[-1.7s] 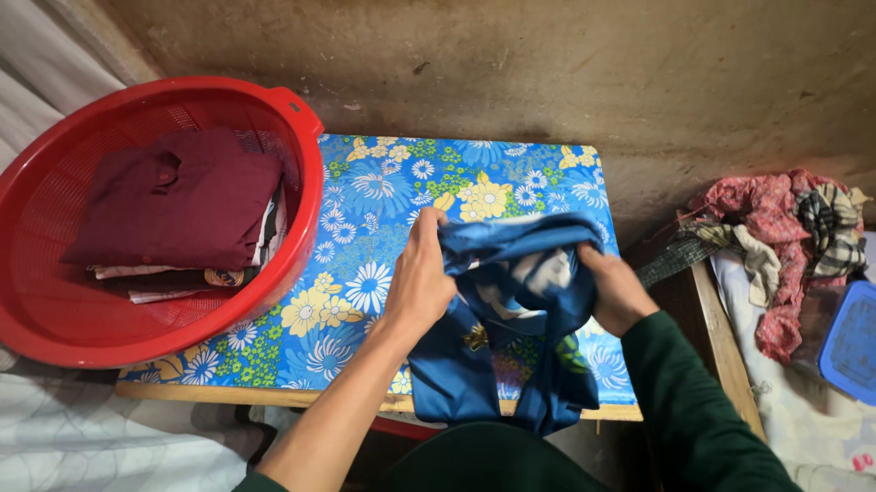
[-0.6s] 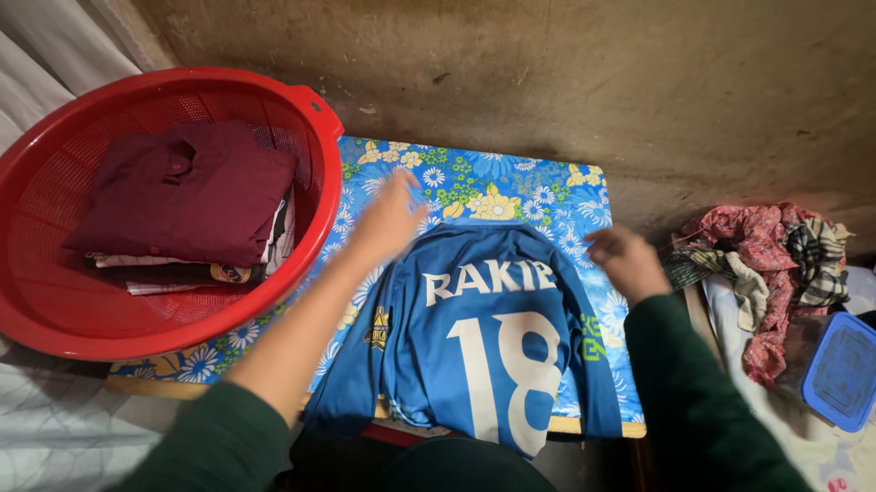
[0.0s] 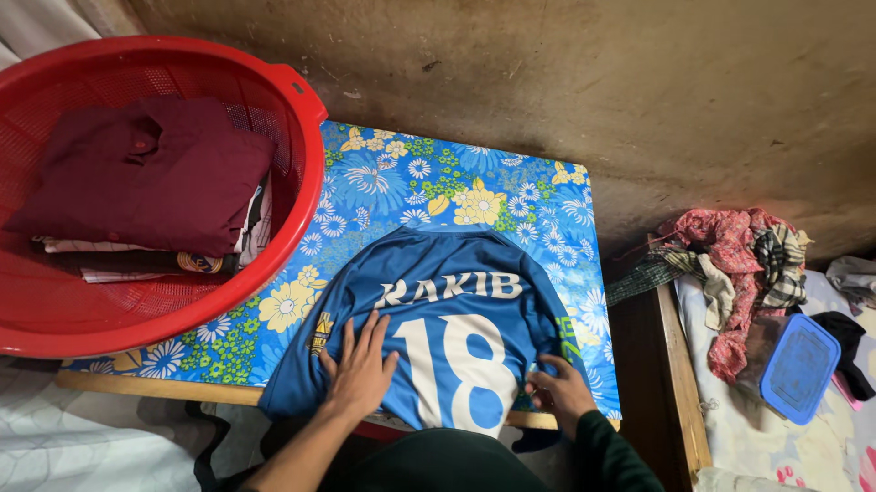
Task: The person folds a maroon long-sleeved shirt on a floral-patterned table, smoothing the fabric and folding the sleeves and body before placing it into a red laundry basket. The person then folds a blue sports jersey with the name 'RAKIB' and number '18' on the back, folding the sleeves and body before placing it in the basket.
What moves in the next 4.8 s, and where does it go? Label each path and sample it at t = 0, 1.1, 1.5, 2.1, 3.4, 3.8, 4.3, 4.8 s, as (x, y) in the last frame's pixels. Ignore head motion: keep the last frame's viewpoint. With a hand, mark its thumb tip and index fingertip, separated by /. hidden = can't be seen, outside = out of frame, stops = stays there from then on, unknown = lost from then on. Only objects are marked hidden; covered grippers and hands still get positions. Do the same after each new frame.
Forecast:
blue long-sleeved RAKIB 18 jersey: (445, 342) (423, 323) (426, 321) (427, 317) (438, 316) (444, 322) (425, 319) (431, 323)
left hand: (395, 357)/(381, 320) (446, 359)/(446, 322) (439, 371)/(447, 327) (446, 366)/(445, 324) (433, 315)/(424, 283) (432, 309)/(424, 275) (426, 362)/(424, 324) (429, 358)/(428, 324)
right hand: (535, 375)/(543, 363) (506, 357)/(506, 340) (488, 368)/(494, 366) (514, 350)/(509, 358) (555, 358)/(531, 351) (515, 448)/(507, 433) (483, 342)/(489, 340) (488, 338)/(486, 338)

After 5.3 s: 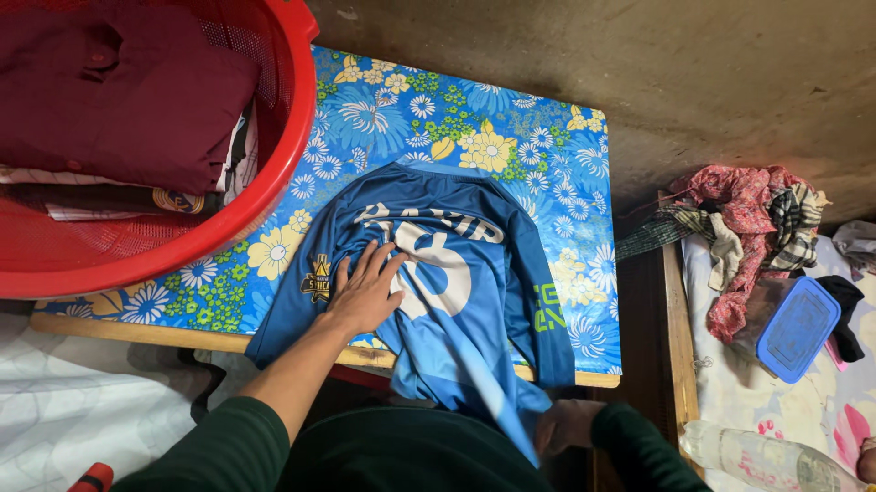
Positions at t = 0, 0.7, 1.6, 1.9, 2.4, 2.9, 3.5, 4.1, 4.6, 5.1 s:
blue long-sleeved RAKIB 18 jersey: (424, 277) (419, 273) (414, 274) (418, 276) (417, 283) (418, 273) (417, 252) (417, 260) (431, 283) (436, 295)
left hand: (401, 294)/(401, 254) (404, 334)/(384, 277) (357, 273)/(352, 239) (389, 247)/(388, 219) (391, 212)/(377, 180) (381, 190)/(387, 147) (405, 206)/(405, 170) (369, 308)/(329, 272) (356, 337)/(336, 289) (343, 278)/(331, 254)
right hand: (553, 448)/(541, 448) (505, 297)/(514, 292) (544, 289)/(558, 242) (493, 264)/(503, 224) (524, 233)/(530, 222) (529, 211)/(543, 180) (493, 287)/(516, 254) (520, 277)/(511, 278) (531, 348)/(548, 326) (562, 315)/(568, 304)

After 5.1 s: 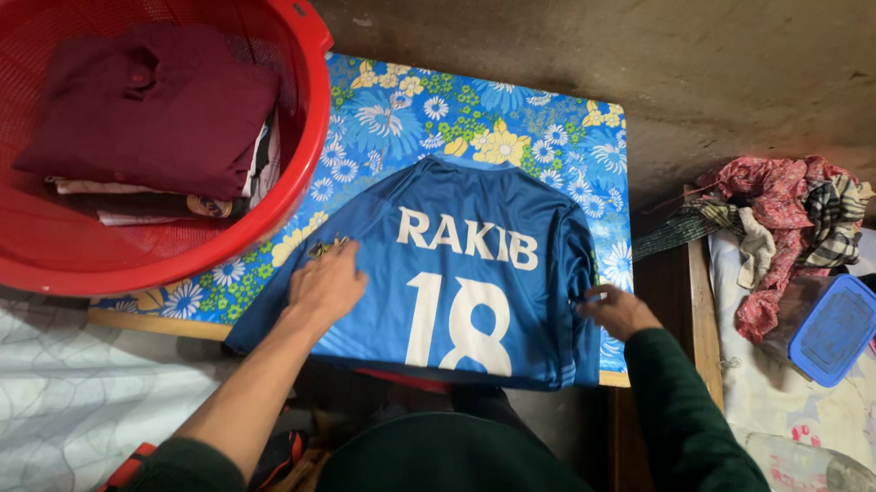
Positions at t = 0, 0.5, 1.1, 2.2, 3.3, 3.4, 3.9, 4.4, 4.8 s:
blue long-sleeved RAKIB 18 jersey: (452, 290) (456, 281) (480, 251) (467, 231) (460, 255) (458, 255) (458, 250) stops
left hand: (360, 274)/(350, 251) (404, 217)/(383, 185) (395, 167)/(380, 120) (422, 138)/(413, 104) (427, 344)/(413, 292) (431, 348)/(417, 298) (526, 204)/(524, 211) (510, 247)/(529, 202) (518, 240)/(512, 203)
right hand: (580, 309)/(588, 298) (573, 268)/(598, 243) (593, 206)/(598, 183) (586, 217)/(585, 178) (688, 298)/(673, 301) (706, 264)/(698, 278) (528, 233)/(515, 226) (563, 387)/(602, 382) (532, 389)/(538, 385)

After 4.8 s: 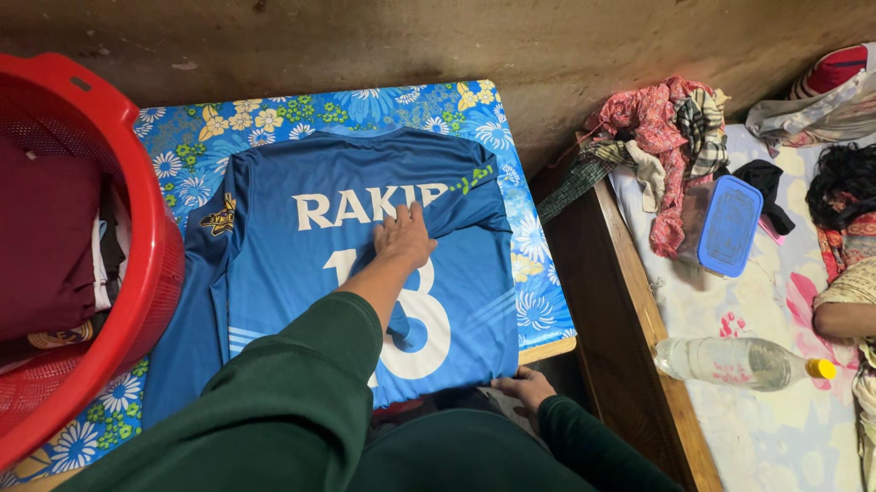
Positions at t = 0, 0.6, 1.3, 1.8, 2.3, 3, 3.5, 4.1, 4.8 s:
blue long-sleeved RAKIB 18 jersey: (372, 267) (376, 275) (359, 282) (349, 277) (360, 274) (349, 274) (347, 280) (352, 266) (350, 260)
left hand: (433, 244)/(416, 207) (407, 166)/(395, 166) (354, 138)/(340, 132) (315, 151)/(304, 143) (315, 153)/(304, 146) (318, 162)/(300, 147) (305, 171)/(293, 170) (333, 222)/(327, 196) (297, 225)/(240, 205)
right hand: (494, 383)/(500, 375) (508, 392)/(515, 382) (461, 406)/(461, 348) (427, 443)/(431, 370) (412, 466)/(397, 424) (424, 410)/(411, 393) (367, 296)/(365, 241) (455, 157)/(428, 144) (429, 177)/(409, 162)

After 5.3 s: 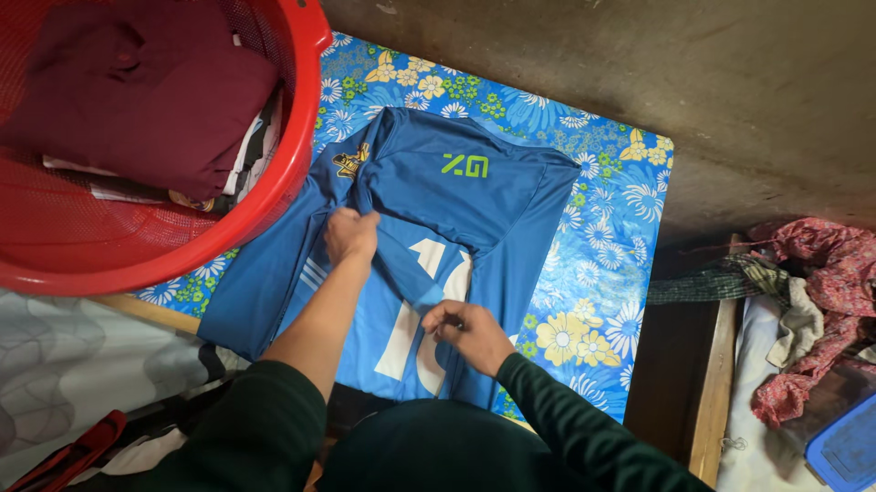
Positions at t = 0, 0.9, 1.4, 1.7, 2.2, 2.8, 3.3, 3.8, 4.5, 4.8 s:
blue long-sleeved RAKIB 18 jersey: (424, 260) (383, 273) (397, 278) (399, 268) (416, 262) (414, 262) (416, 264) (423, 259) stops
left hand: (376, 218)/(365, 224) (356, 181)/(356, 175) (363, 146)/(363, 124) (384, 200)/(379, 176) (389, 217)/(387, 198) (402, 226)/(390, 213) (429, 220)/(424, 204) (423, 175)/(430, 164) (418, 187)/(449, 164) (428, 165)/(439, 158)
right hand: (444, 330)/(429, 326) (372, 265)/(383, 227) (361, 219)/(352, 217) (512, 191)/(491, 191) (530, 246)/(533, 252) (560, 211)/(564, 209) (616, 178)/(620, 169) (639, 184)/(638, 163) (629, 201)/(614, 193) (637, 208)/(623, 201)

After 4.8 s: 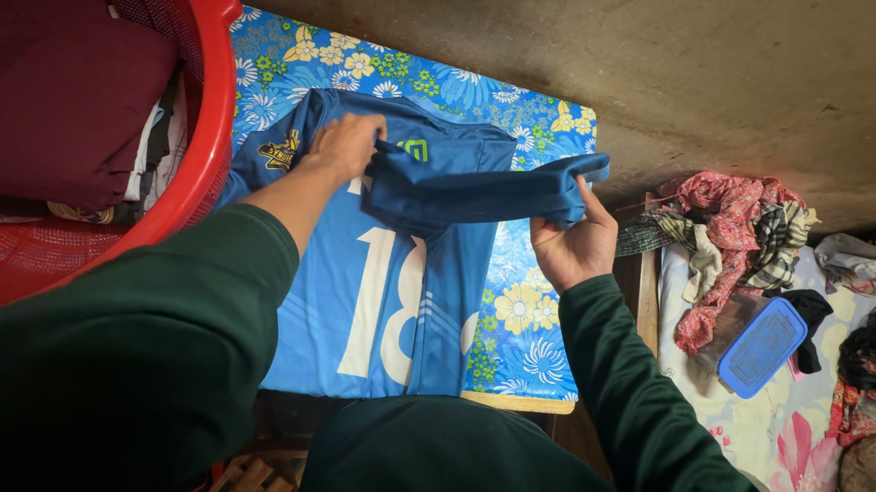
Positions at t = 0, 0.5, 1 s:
left hand: (368, 149)/(378, 140) (391, 139)/(373, 156) (399, 143)/(382, 159)
right hand: (582, 178)/(569, 172) (583, 216)/(577, 209) (566, 217)/(551, 210)

